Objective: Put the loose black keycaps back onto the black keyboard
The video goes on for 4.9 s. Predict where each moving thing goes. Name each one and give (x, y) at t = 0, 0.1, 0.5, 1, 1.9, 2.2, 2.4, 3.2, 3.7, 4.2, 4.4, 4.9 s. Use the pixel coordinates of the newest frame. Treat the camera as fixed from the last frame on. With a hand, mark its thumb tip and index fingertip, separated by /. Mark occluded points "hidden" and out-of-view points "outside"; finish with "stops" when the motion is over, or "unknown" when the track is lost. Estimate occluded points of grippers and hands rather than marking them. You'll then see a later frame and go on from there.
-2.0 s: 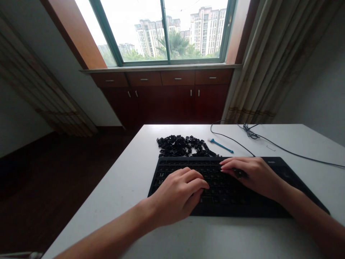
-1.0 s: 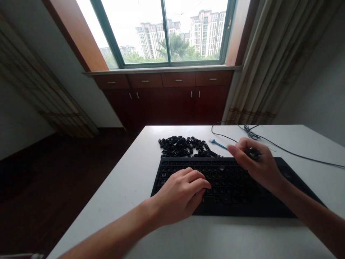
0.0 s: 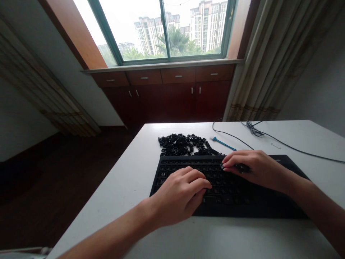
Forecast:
handful of black keycaps: (242, 168) (242, 168) (243, 170) (245, 164) (235, 148) (232, 150) (266, 138) (240, 174) (242, 171) (220, 188) (218, 189) (223, 189)
black keycap: hidden hidden hidden hidden hidden hidden hidden hidden hidden (204, 185) (201, 182) (202, 175)
left hand: (202, 191)/(212, 189) (203, 191)/(212, 190) (202, 192)/(212, 190) (202, 191)/(213, 189) (203, 192)/(213, 189) (203, 191)/(213, 189) (203, 191)/(213, 189) (204, 191)/(211, 190) (207, 191)/(212, 180) (203, 189)/(202, 185) (203, 184)/(201, 179) (203, 181)/(202, 174)
right hand: (230, 170)/(225, 170) (230, 171)/(226, 171) (230, 170)/(226, 171) (229, 168)/(231, 167) (222, 133)/(237, 156) (217, 138)/(233, 160) (235, 128)/(246, 154) (227, 174)/(221, 172) (229, 172)/(227, 173) (206, 197)/(208, 186) (208, 195)/(204, 181) (217, 179)/(206, 176)

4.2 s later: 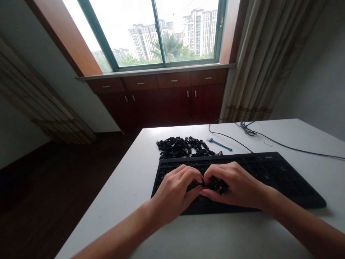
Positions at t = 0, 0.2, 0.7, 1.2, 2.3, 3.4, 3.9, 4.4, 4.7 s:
handful of black keycaps: (217, 186) (215, 187) (220, 187) (251, 182) outside hidden outside outside (301, 155)
black keycap: (203, 184) (200, 181) (200, 175) (229, 170) (304, 189) hidden hidden hidden hidden
left hand: (202, 188)/(201, 183) (201, 183)/(199, 178) (201, 180)/(200, 174) (200, 187)/(204, 183) (206, 198)/(213, 197) (206, 198)/(212, 198) (207, 199)/(213, 198) stops
right hand: (205, 194)/(206, 184) (206, 193)/(202, 180) (214, 177)/(203, 175) (247, 172)/(231, 171) (333, 205)/(307, 194) outside (317, 156)/(344, 186) (301, 162)/(322, 186) (271, 150)/(286, 166)

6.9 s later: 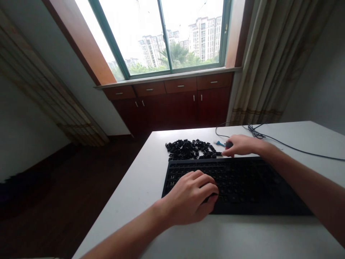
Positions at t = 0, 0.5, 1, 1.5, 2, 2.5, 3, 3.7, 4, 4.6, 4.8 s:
handful of black keycaps: (229, 145) (229, 175) (227, 180) (230, 182) (236, 177) (270, 163) (273, 161) (276, 162) (283, 161) (287, 166) (287, 165)
black keycap: hidden (211, 170) (210, 172) (210, 172) (212, 167) (249, 161) (253, 161) (255, 162) (261, 163) (261, 166) (261, 166)
black keycap: hidden hidden hidden hidden hidden (203, 160) (204, 161) (207, 165) (206, 168) (208, 169) (209, 170)
left hand: (215, 199)/(220, 196) (212, 176)/(210, 160) (210, 172)/(212, 167) (210, 172)/(211, 166) (209, 170)/(209, 164) (202, 164)/(203, 156) (202, 163)/(203, 158) (205, 167)/(207, 161) (209, 173)/(208, 163) (211, 176)/(212, 164) (212, 177)/(213, 165)
right hand: (222, 155)/(230, 154) (218, 177)/(215, 170) (216, 182)/(211, 171) (215, 181)/(209, 170) (220, 175)/(214, 164) (258, 167)/(250, 157) (260, 168)/(255, 161) (263, 167)/(256, 162) (270, 170)/(261, 163) (271, 172)/(263, 168) (270, 172)/(262, 169)

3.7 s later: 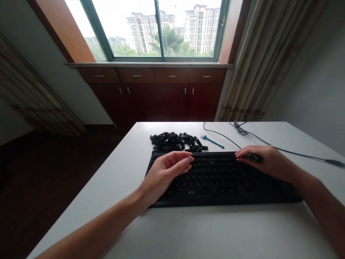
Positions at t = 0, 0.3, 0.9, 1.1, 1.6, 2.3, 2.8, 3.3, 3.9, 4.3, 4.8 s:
handful of black keycaps: (255, 158) (261, 157) (263, 161) (264, 161) (263, 160) (265, 157) (260, 150) (254, 143) (224, 186) (221, 190) (226, 185)
small bunch of black keycaps: hidden hidden hidden hidden hidden hidden hidden hidden (178, 180) (180, 183) (183, 186)
black keycap: (191, 160) (190, 162) (191, 164) (192, 165) (192, 166) (193, 166) (193, 167) (193, 167) (196, 176) (196, 181) (202, 176)
left hand: (188, 162)/(191, 155) (192, 167)/(192, 157) (194, 170)/(196, 159) (195, 171)/(197, 160) (195, 172)/(198, 161) (196, 173)/(198, 163) (195, 174)/(198, 163) (196, 174)/(199, 164) (200, 182)/(202, 174) (195, 183)/(202, 168) (198, 186)/(204, 169)
right hand: (244, 162)/(238, 157) (249, 165)/(242, 158) (249, 167)/(243, 163) (249, 167)/(243, 164) (248, 166)/(243, 164) (250, 165)/(245, 158) (256, 120)/(271, 143) (238, 136)/(250, 153) (210, 186)/(201, 174) (208, 189)/(199, 179) (214, 184)/(203, 175)

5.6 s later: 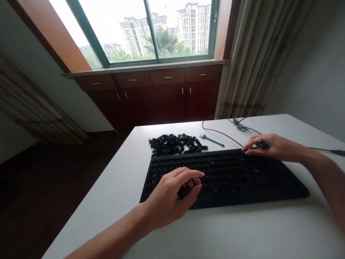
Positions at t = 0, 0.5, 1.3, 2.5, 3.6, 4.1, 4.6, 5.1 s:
handful of black keycaps: (262, 145) (263, 145) (277, 123) (243, 145) (183, 146) (183, 143) (183, 140) (185, 140)
small bunch of black keycaps: (184, 191) (185, 191) (187, 192) (158, 152) hidden hidden hidden hidden
left hand: (197, 188)/(205, 176) (198, 190)/(206, 180) (198, 190)/(207, 182) (165, 151)/(164, 146) (161, 150)/(161, 147) stops
right hand: (250, 155)/(244, 151) (252, 157)/(245, 146) (249, 118)/(262, 136) (229, 144)/(230, 141) (178, 153)/(178, 147) (179, 153)/(183, 149) (178, 153)/(183, 148) (177, 148)/(180, 145)

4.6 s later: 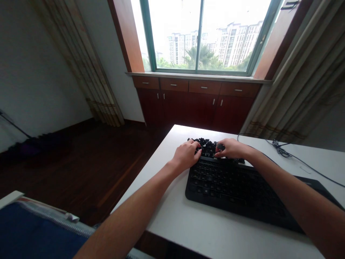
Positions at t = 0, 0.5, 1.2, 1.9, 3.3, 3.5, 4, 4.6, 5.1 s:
handful of black keycaps: (220, 147) (226, 147) (239, 167) (241, 168) (234, 181) (232, 183) (233, 184) (244, 154) (238, 156)
black keycap: hidden (218, 150) (224, 159) (222, 159) (217, 176) (216, 178) (216, 179) hidden hidden
left hand: (202, 150)/(200, 148) (203, 148)/(203, 146) (222, 163)/(228, 156) (221, 163)/(227, 156) (215, 160)/(214, 159) (214, 160)/(214, 160) (215, 161)/(214, 160) (208, 151)/(208, 150) (203, 150)/(205, 147)
right hand: (215, 157)/(218, 154) (218, 152)/(219, 150) (226, 163)/(222, 155) (229, 163)/(223, 153) (225, 180)/(219, 179) (226, 184)/(219, 184) (226, 185)/(219, 185) (225, 145)/(238, 167) (216, 149)/(225, 172)

